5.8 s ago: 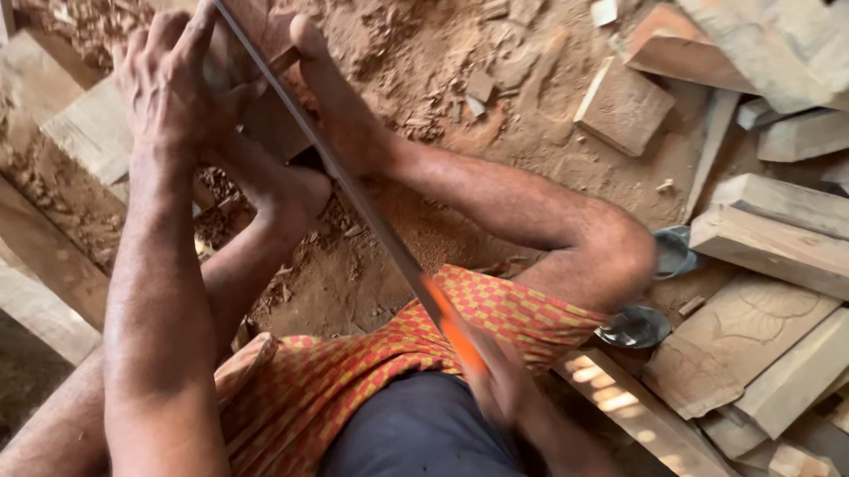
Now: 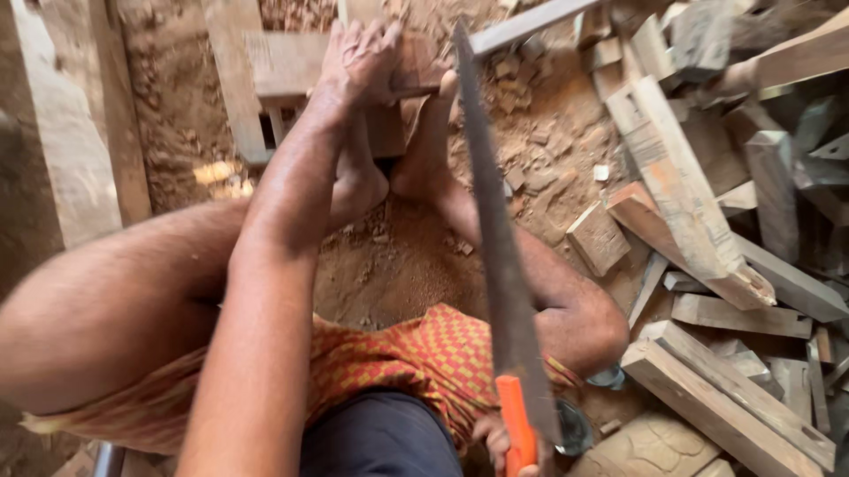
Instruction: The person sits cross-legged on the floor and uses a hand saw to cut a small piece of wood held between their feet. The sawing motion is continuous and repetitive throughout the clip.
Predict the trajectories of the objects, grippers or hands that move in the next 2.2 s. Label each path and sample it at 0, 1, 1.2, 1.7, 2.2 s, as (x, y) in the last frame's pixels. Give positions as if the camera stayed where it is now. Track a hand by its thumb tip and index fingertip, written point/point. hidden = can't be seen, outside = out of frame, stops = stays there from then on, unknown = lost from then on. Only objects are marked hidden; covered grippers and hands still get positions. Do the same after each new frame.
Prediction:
hand saw with orange handle: (496, 245) (456, 197) (450, 195) (447, 176) (451, 193)
short wooden block: (338, 66) (319, 76) (320, 74) (312, 79) (317, 87)
left hand: (391, 93)/(395, 22) (362, 119)/(364, 71) (360, 117)/(361, 69) (366, 137)/(365, 91) (399, 166)/(393, 122)
right hand: (522, 434)/(511, 400) (484, 348)/(483, 300) (479, 338)/(478, 291) (481, 314)/(477, 269) (486, 328)/(488, 287)

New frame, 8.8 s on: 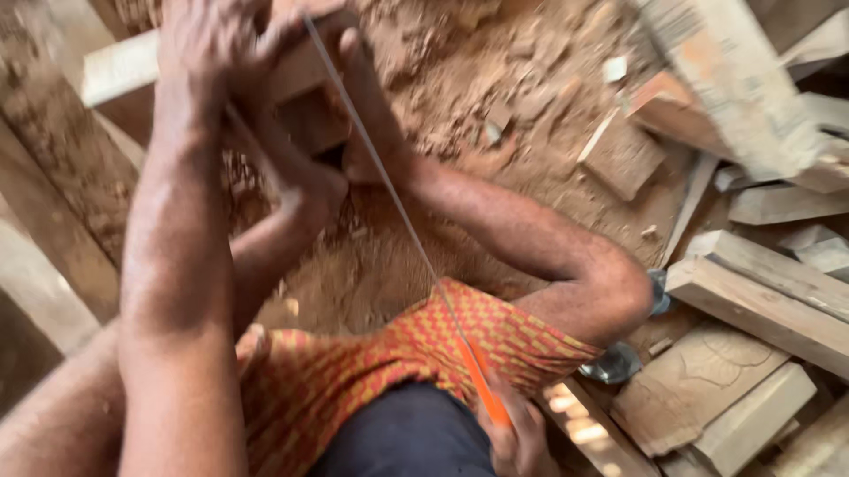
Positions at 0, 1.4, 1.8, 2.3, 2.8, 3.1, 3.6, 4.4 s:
hand saw with orange handle: (401, 209) (345, 100) (424, 191) (410, 145) outside (395, 201) (399, 227) (412, 159)
short wooden block: (219, 73) (219, 64) (239, 59) (239, 56) (238, 53) (227, 61) (218, 54) (254, 45)
left hand: (280, 26)/(247, 16) (297, 21)/(256, 0) (315, 18)/(278, 5) unknown
right hand: (485, 377)/(476, 326) (414, 239)/(413, 197) (498, 353)/(497, 311) (477, 297)/(472, 257) (366, 137)/(355, 82) (344, 127)/(332, 75) (315, 100)/(307, 49) (493, 369)/(488, 313)

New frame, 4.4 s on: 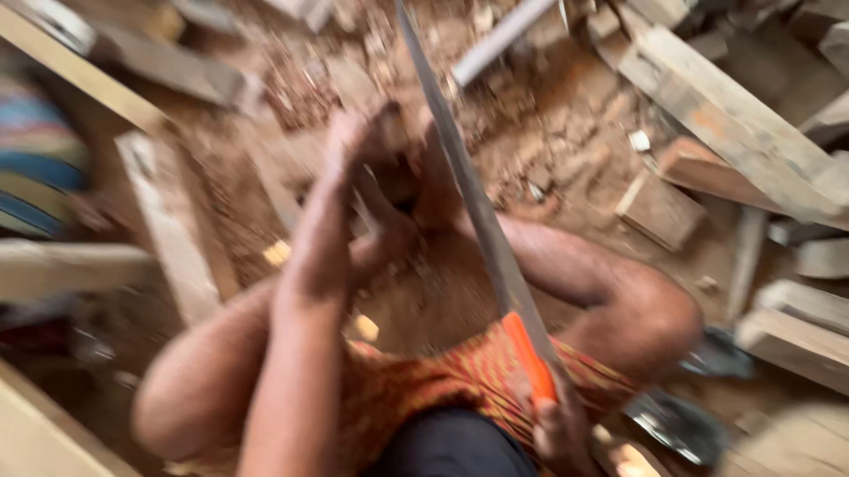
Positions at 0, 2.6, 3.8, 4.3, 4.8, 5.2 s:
hand saw with orange handle: (475, 205) (455, 235) (435, 199) (458, 228) (452, 179) (398, 87)
short wooden block: (365, 139) hidden (330, 164) (340, 160) (350, 156) (357, 153)
right hand: (553, 393)/(546, 345) (459, 268)/(463, 226) (503, 332)/(498, 294) (532, 365)/(529, 330) (514, 305)/(506, 280) (462, 199)/(456, 168)

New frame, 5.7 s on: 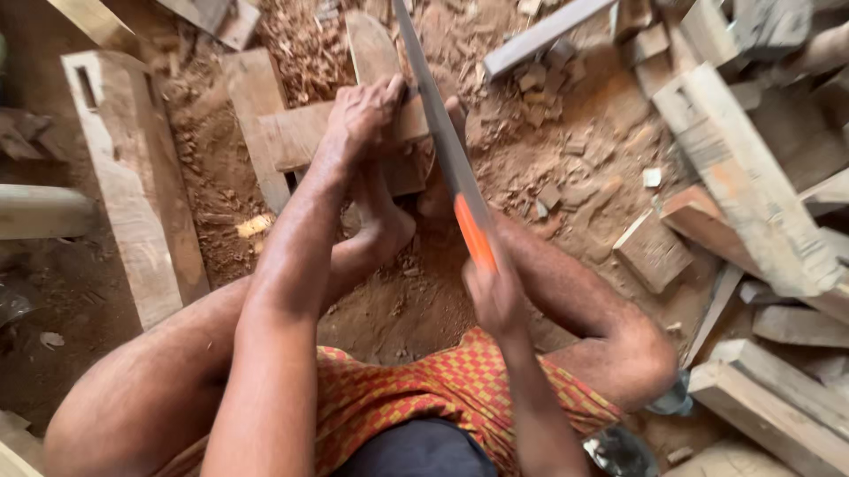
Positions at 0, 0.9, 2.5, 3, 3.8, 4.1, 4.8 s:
hand saw with orange handle: (438, 126) (431, 176) (425, 156) (461, 242) (424, 71) (461, 221) (460, 225)
short wooden block: (356, 129) hidden (325, 133) (333, 139) (355, 130) (359, 134) (344, 131)
right hand: (484, 273)/(488, 234) (458, 309)/(459, 271) (451, 288)/(457, 252) (516, 441)/(517, 394) (458, 196)/(459, 162) (517, 396)/(508, 364) (418, 149)/(411, 112)

